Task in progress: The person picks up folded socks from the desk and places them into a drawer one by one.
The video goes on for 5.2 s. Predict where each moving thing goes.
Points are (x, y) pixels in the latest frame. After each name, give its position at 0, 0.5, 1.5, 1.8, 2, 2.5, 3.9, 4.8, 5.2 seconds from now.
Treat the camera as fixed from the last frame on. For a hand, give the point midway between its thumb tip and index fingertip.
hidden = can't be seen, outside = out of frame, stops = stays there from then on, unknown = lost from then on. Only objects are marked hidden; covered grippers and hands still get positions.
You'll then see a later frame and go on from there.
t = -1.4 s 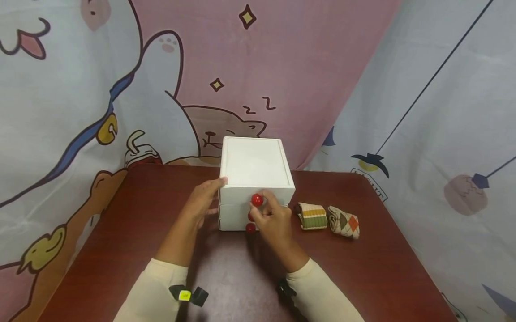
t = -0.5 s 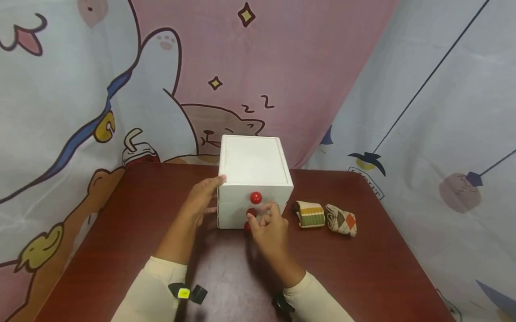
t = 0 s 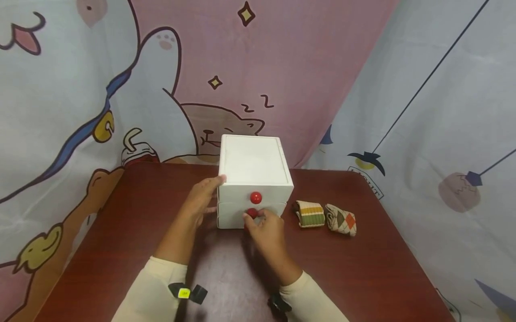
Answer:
white drawer with red knob: (252, 210) (251, 212) (253, 233) (253, 241) (253, 246) (254, 250) stops
right hand: (255, 217) (255, 217) (256, 243) (256, 253) (256, 259) (258, 266) (313, 221) (310, 210) (310, 210)

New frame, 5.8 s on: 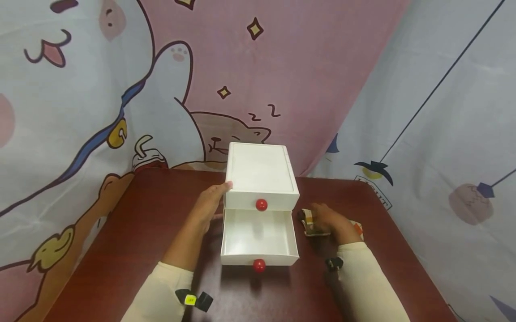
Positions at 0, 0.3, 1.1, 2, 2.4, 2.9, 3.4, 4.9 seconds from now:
folded striped socks: (312, 222) (312, 222) (315, 224) (314, 226) (314, 226) (318, 228) (322, 224) (260, 234)
right hand: (316, 218) (319, 223) (319, 224) (316, 223) (314, 223) (319, 223) (323, 218) (263, 236)

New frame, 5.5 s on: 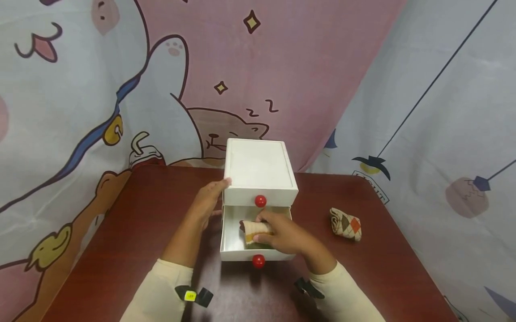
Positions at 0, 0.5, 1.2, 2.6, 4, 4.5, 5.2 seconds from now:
white drawer with red knob: (259, 254) (259, 254) (259, 254) (259, 253) (256, 222) (256, 214) (256, 213)
right hand: (261, 234) (260, 234) (269, 241) (263, 265) (260, 230) (259, 222) (260, 220)

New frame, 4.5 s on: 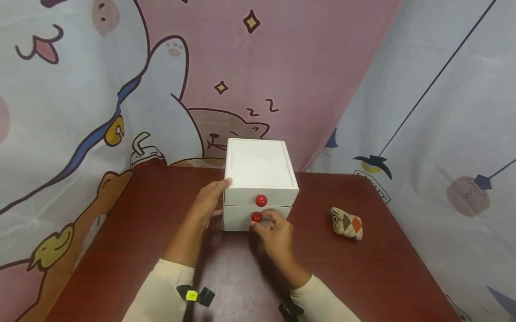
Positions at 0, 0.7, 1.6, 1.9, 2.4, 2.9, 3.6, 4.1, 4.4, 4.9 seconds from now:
white drawer with red knob: (250, 227) (250, 227) (253, 226) (253, 226) (253, 228) (255, 240) (256, 257) (256, 265) stops
right hand: (260, 222) (261, 219) (259, 232) (257, 232) (257, 235) (259, 252) (262, 270) (263, 279) (261, 283) (287, 274)

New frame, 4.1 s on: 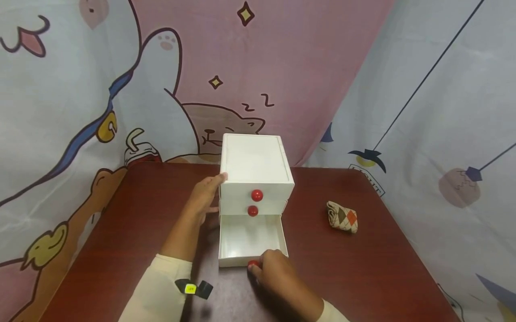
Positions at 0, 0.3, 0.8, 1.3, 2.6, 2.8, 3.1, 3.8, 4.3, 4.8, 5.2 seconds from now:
folded argyle socks: (342, 217) (342, 217) (342, 217) (342, 217) (340, 217) (339, 217) (338, 216) (336, 217) (331, 216) (324, 216) (314, 223)
right hand: (260, 273) (259, 277) (283, 268) (303, 238) (357, 211) (353, 214) (351, 214) (347, 208) (339, 209) (331, 208) (320, 215)

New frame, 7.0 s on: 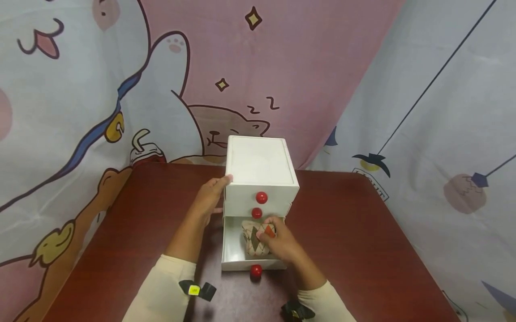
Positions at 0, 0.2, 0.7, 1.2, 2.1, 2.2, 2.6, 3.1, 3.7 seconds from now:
right hand: (266, 231) (265, 232) (263, 235) (261, 238) (262, 237) (263, 236) (262, 246) (262, 270) (259, 279)

